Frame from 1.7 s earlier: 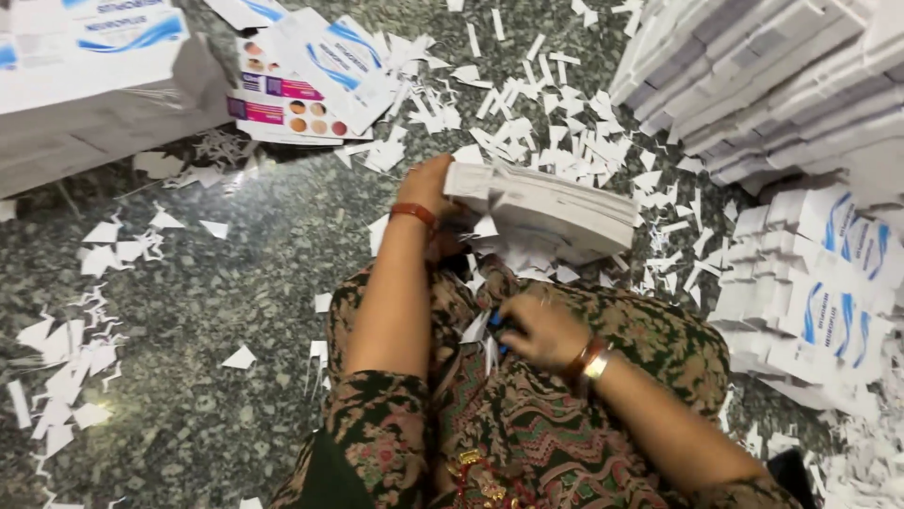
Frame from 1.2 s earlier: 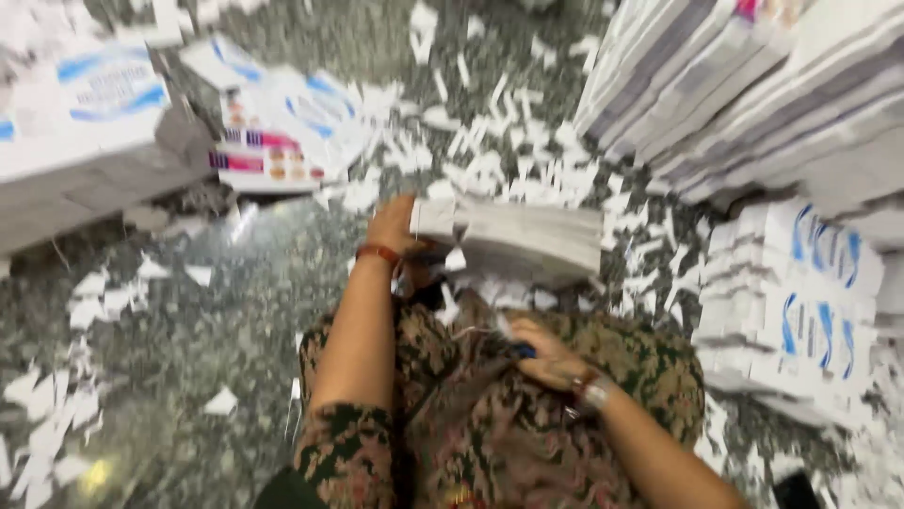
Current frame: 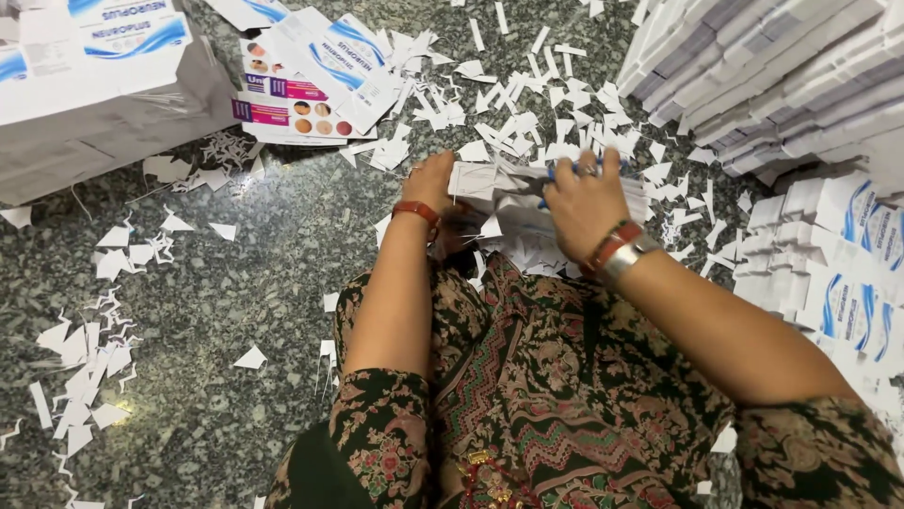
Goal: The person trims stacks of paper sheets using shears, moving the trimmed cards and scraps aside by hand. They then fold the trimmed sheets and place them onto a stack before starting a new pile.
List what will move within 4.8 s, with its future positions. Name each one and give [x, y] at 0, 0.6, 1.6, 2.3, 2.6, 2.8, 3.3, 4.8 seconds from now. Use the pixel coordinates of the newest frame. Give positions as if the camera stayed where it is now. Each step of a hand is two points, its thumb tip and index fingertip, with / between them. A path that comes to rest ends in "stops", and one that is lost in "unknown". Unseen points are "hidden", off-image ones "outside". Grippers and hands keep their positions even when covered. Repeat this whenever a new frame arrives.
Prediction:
stack of white die-cut card sheets: [534, 206] [531, 208] [542, 206] [546, 213] [541, 204] [537, 204] [528, 208] [527, 225]
blue-handled shears: [548, 178] [560, 175] [540, 215] [534, 393] [677, 228] [585, 242] [607, 210] [548, 241]
left hand: [458, 207]/[447, 165] [460, 204]/[453, 164] [454, 202]/[448, 161] [458, 210]/[450, 168] [453, 215]/[444, 170] [450, 212]/[441, 165] [454, 222]/[452, 175] [461, 217]/[461, 183]
right hand: [566, 214]/[559, 196] [575, 216]/[562, 195] [554, 241]/[546, 238] [549, 392]/[522, 378] [620, 268]/[625, 235] [575, 272]/[574, 247] [588, 253]/[585, 234] [564, 265]/[561, 261]

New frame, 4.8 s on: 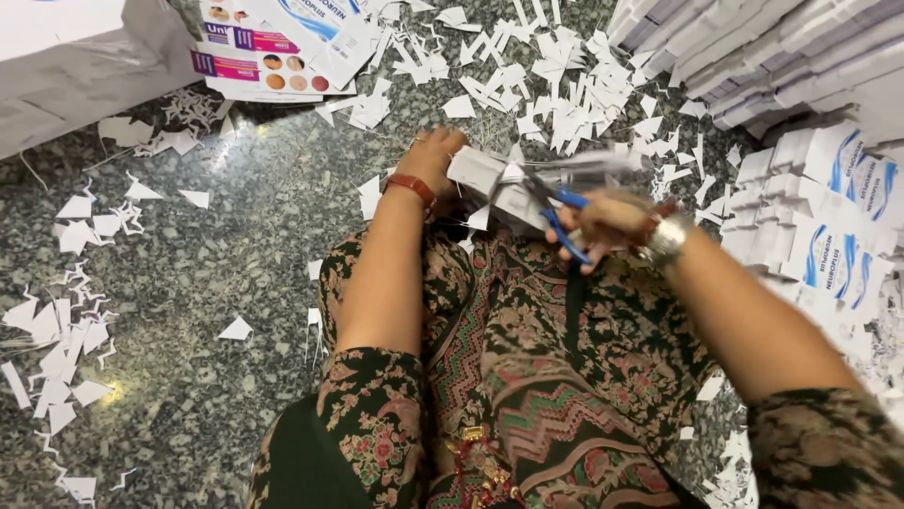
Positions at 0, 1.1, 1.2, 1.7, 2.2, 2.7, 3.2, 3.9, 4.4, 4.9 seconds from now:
stack of white die-cut card sheets: [534, 191] [539, 197] [550, 193] [561, 177] [548, 170] [532, 188] [525, 183] [501, 176] [497, 175] [505, 158]
blue-handled shears: [557, 206] [563, 213] [568, 255] [528, 316] stops
left hand: [464, 185]/[464, 148] [461, 188]/[462, 146] [462, 190]/[461, 143] [444, 174]/[448, 131] [460, 166]/[453, 140] [453, 176]/[458, 139] [436, 178]/[432, 126] [459, 152]/[425, 154] [457, 167]/[441, 171] [483, 218]/[461, 155]
right hand: [574, 231]/[570, 228] [574, 266]/[556, 255] [572, 302]/[551, 291] [491, 194]/[494, 132] [495, 166]/[489, 150] [574, 112]/[579, 104] [531, 204]/[545, 159] [525, 200]/[533, 151] [527, 201]/[533, 152] [528, 185]/[536, 137]

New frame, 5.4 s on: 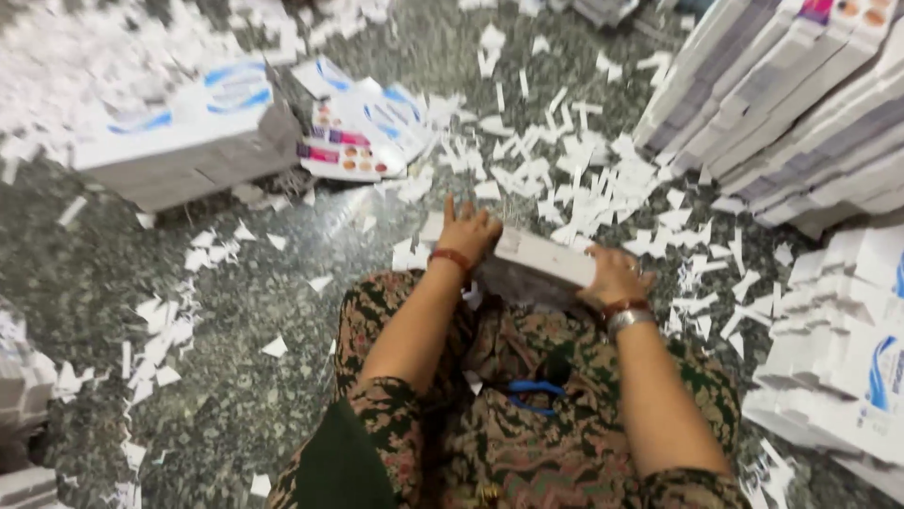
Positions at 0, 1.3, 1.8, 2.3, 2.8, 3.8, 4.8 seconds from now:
stack of white die-cut card sheets: [525, 260] [521, 250] [522, 242] [523, 253] [520, 245] [525, 249] [525, 237]
blue-handled shears: [528, 394] [527, 406] [558, 387] [617, 286] [554, 254] [535, 344] [628, 272]
right hand: [574, 295]/[588, 246] [534, 410]/[539, 402] [568, 395]/[574, 390] [615, 316]/[606, 270] [571, 286]/[562, 268] [565, 378]/[554, 368] [642, 322]/[628, 275]

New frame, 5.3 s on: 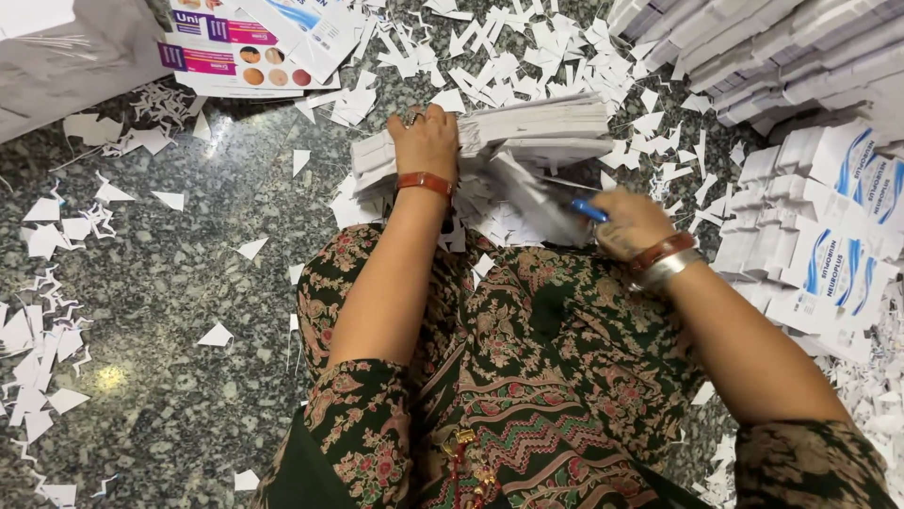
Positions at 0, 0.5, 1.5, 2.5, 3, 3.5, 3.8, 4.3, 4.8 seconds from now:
blue-handled shears: [579, 206] [584, 217] [563, 258] [575, 239] [541, 344] stops
right hand: [602, 218]/[594, 218] [599, 237]/[589, 205] [572, 283]/[546, 267] [577, 266]/[564, 258] [551, 191]/[575, 142] [525, 185]/[533, 170] [531, 158]/[531, 172] [548, 167]/[626, 77] [555, 166]/[603, 101]

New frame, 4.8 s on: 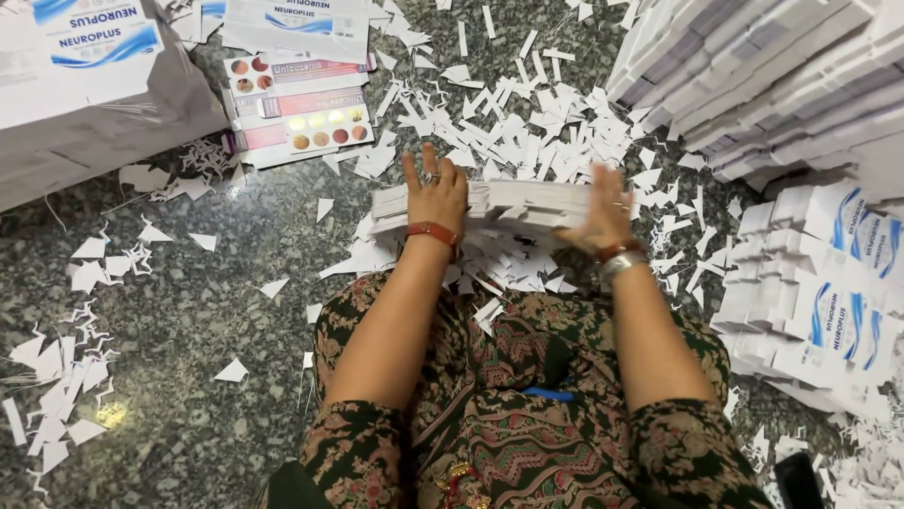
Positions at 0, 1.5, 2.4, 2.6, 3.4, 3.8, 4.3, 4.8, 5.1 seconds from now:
blue-handled shears: [545, 393] [544, 367] [543, 224] [529, 225] [517, 239] [515, 287] [545, 308] [533, 217] [524, 218]
left hand: [453, 195]/[457, 168] [450, 200]/[451, 195] [449, 201]/[451, 196] [449, 203]/[451, 198] [450, 201]/[453, 195] [447, 202]/[448, 202] [450, 197]/[453, 198] stops
right hand: [554, 223]/[595, 168] [562, 353]/[542, 332] [570, 246]/[553, 229] [544, 244]/[543, 231] [531, 257]/[536, 242] [532, 311]/[521, 297] [561, 332]/[538, 309] [559, 251]/[544, 220] [541, 238]/[541, 231]

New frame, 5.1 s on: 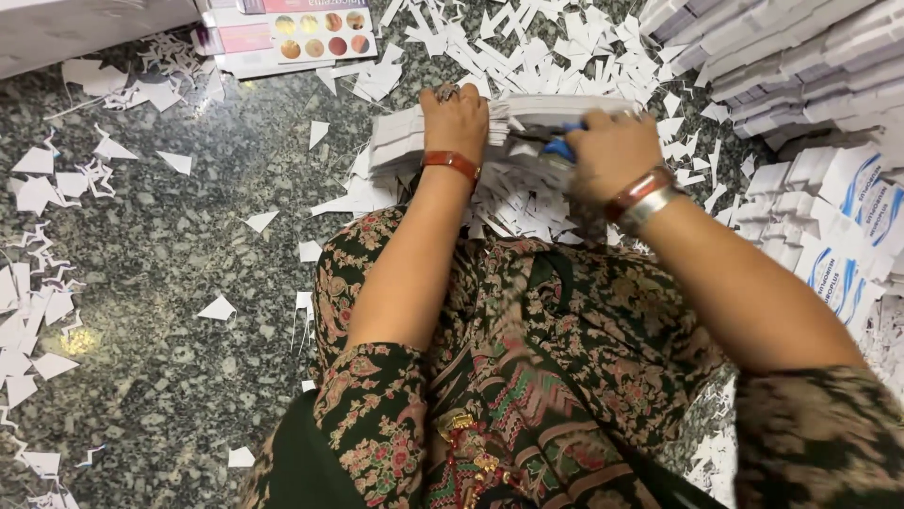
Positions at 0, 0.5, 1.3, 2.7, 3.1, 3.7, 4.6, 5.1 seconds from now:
stack of white die-cut card sheets: [501, 130] [503, 150] [489, 149] [490, 136] [498, 143] [494, 146] [494, 153] [497, 158]
blue-handled shears: [561, 141] [569, 259] [597, 192] [509, 296] [590, 136] [555, 166] [568, 138] [549, 267]
left hand: [473, 111]/[474, 110] [474, 124]/[475, 122] [452, 133]/[455, 111] [464, 119]/[467, 119] [470, 123]/[470, 110] [472, 125]/[474, 121] stops
right hand: [575, 167]/[574, 160] [580, 283]/[572, 253] [587, 229]/[580, 192] [539, 328]/[517, 322] [614, 184]/[592, 142] [564, 199]/[554, 197] [588, 172]/[574, 149] [559, 292]/[550, 279]

